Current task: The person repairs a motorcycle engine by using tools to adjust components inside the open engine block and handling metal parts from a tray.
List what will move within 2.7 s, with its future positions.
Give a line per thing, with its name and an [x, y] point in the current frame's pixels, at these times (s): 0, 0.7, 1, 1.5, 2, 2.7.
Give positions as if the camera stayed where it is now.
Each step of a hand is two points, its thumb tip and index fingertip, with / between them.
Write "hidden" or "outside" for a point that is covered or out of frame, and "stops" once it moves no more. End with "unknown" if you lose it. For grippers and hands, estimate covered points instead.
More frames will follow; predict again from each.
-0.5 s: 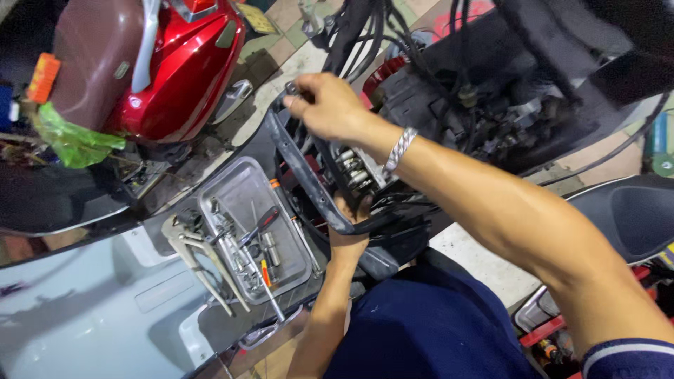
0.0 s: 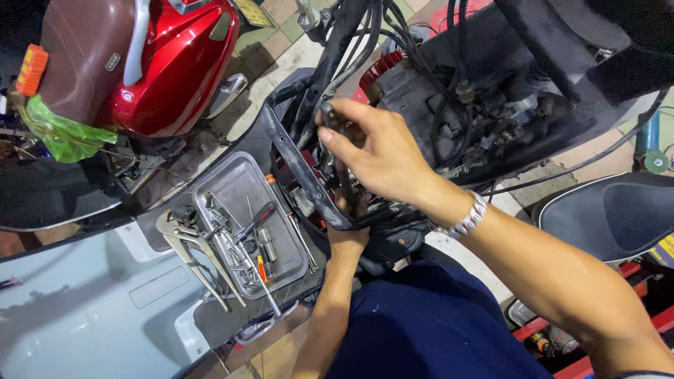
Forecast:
long dark metal wrench: [339, 163] [391, 208] [347, 167] [306, 148] [319, 146] [322, 157]
right hand: [321, 131]/[324, 112] [399, 224]/[391, 197] [341, 150]/[337, 141] [264, 105]/[272, 90] [278, 90]/[286, 80] [283, 113]/[300, 106]

